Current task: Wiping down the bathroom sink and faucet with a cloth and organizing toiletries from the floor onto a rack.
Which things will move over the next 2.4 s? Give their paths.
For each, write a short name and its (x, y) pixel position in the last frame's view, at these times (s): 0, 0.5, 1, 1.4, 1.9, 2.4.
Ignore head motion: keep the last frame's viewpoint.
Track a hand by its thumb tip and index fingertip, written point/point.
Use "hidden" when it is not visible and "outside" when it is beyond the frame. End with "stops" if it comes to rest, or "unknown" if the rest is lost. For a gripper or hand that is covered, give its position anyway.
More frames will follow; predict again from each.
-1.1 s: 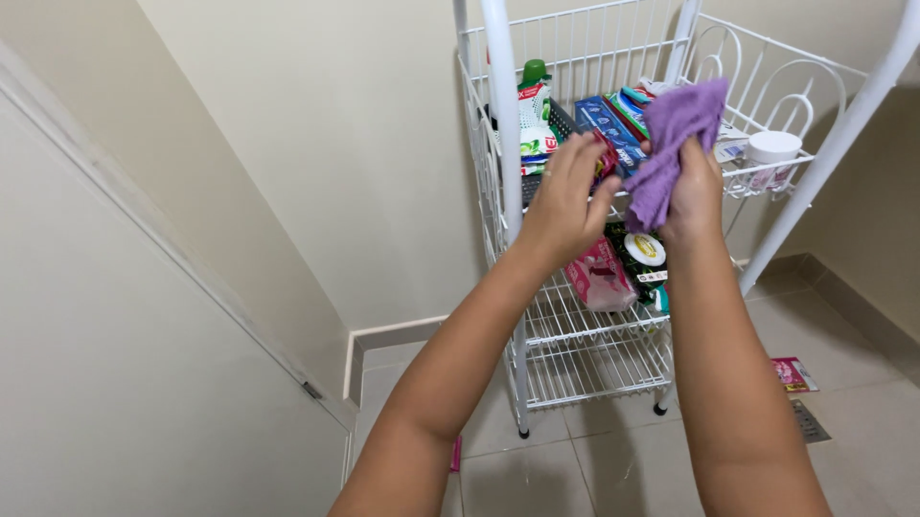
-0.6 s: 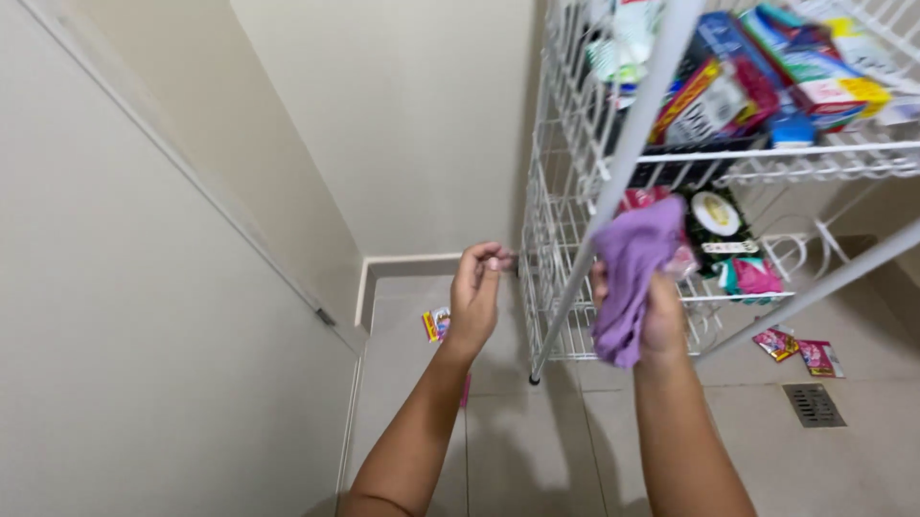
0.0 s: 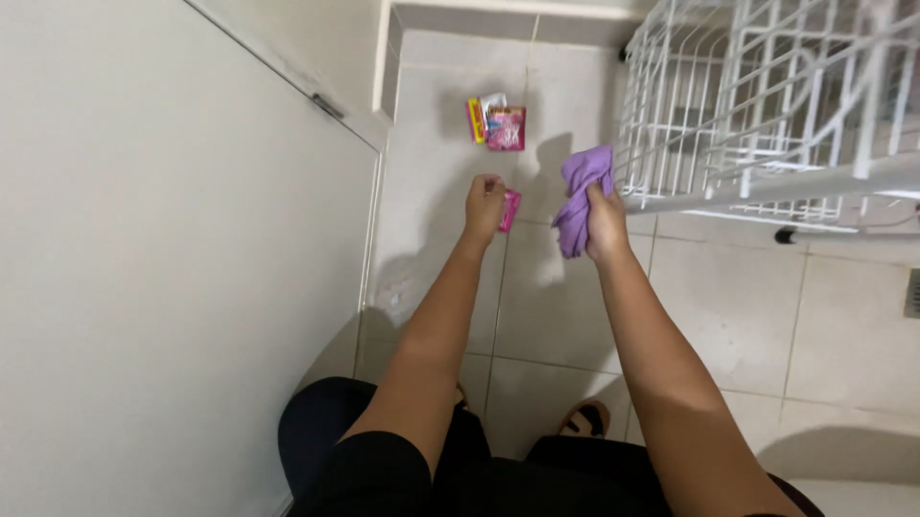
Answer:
purple cloth: (581, 195) (541, 220) (518, 216) (479, 203) (580, 68) (478, 120)
pink sachet: (507, 210) (504, 193) (496, 205) (523, 182) (519, 164) hidden
left hand: (500, 180)/(497, 177) (501, 199)/(481, 189) (517, 217)/(517, 209) (492, 200)/(510, 191) (505, 127)/(542, 131) (498, 127)/(540, 117)
right hand: (590, 179)/(587, 175) (546, 207)/(545, 207) (523, 208)/(526, 205) (483, 218)/(498, 194) (590, 70)/(584, 87) (459, 158)/(507, 69)

